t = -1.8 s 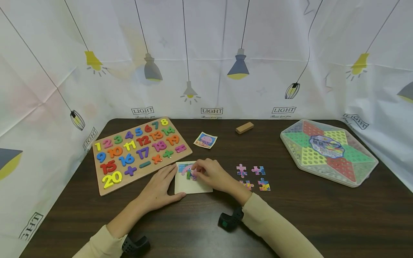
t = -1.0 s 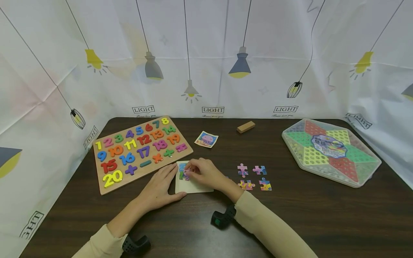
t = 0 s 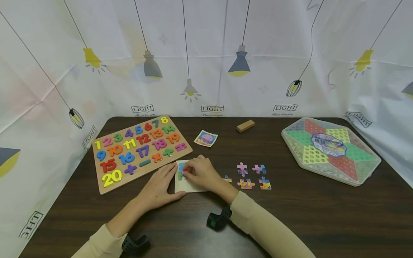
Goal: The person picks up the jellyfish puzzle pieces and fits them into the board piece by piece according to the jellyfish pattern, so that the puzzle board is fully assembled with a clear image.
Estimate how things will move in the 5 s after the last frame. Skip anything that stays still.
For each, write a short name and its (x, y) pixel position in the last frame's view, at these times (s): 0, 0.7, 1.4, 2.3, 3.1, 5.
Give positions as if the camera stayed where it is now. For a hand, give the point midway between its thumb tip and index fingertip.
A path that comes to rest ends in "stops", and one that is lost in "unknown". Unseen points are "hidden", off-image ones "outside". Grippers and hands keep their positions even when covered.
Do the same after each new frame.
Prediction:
right hand: (191, 171) (192, 171) (203, 169) (227, 165) (247, 166) (245, 161)

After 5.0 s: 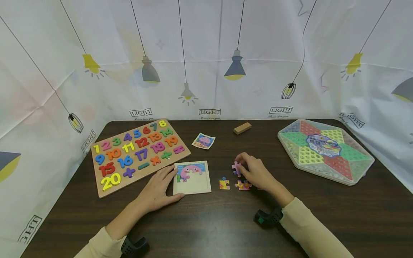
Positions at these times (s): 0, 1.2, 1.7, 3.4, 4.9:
pink jigsaw piece: (237, 168) (212, 172) (202, 174) (191, 176) (191, 177)
right hand: (242, 162) (217, 165) (208, 167) (197, 170) (208, 168)

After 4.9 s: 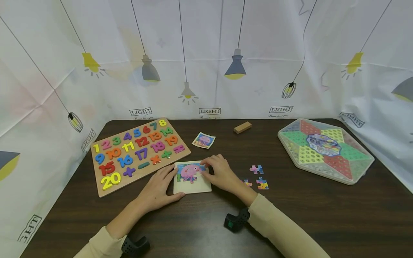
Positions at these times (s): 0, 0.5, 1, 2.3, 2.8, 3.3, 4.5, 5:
pink and blue jigsaw piece: (257, 169) (257, 169) hidden (258, 169) (257, 166) (247, 165) (213, 169) (204, 171)
right hand: (209, 168) (227, 164) (247, 164) (260, 168) (261, 163) (251, 163) (218, 168) (209, 170)

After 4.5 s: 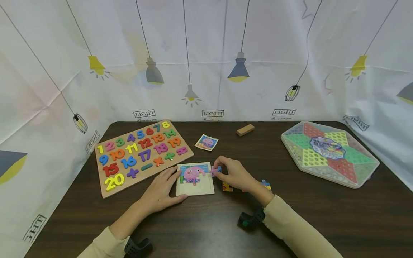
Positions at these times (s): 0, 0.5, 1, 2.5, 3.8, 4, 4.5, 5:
pink and blue jigsaw piece: (216, 171) (207, 173) (203, 175) stops
right hand: (221, 170) (212, 172) (208, 173) (209, 175) (232, 181) stops

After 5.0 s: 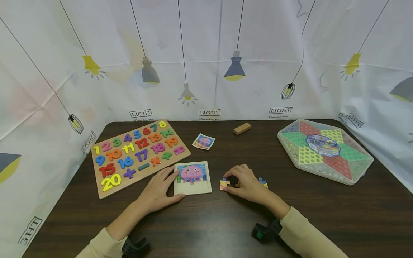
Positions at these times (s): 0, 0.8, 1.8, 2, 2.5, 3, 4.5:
yellow-orange corner jigsaw piece with a blue tab: (225, 184) (223, 184) (208, 182) (203, 182) (190, 185) (185, 186) (182, 187)
right hand: (230, 182) (230, 178) (215, 174) (209, 174) (197, 177) (192, 178) (189, 180)

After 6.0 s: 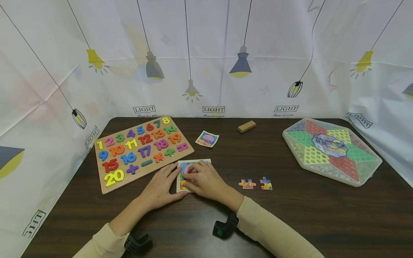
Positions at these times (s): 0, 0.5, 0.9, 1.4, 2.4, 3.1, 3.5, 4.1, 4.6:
orange and pink jigsaw piece with two side tabs: (247, 184) (247, 184) (247, 184) (247, 185) (247, 185) (247, 185) (247, 185) (244, 184) (233, 181)
right hand: (191, 180) (194, 179) (205, 178) (221, 175) (244, 181) (248, 184) (248, 184) (245, 183) (234, 180)

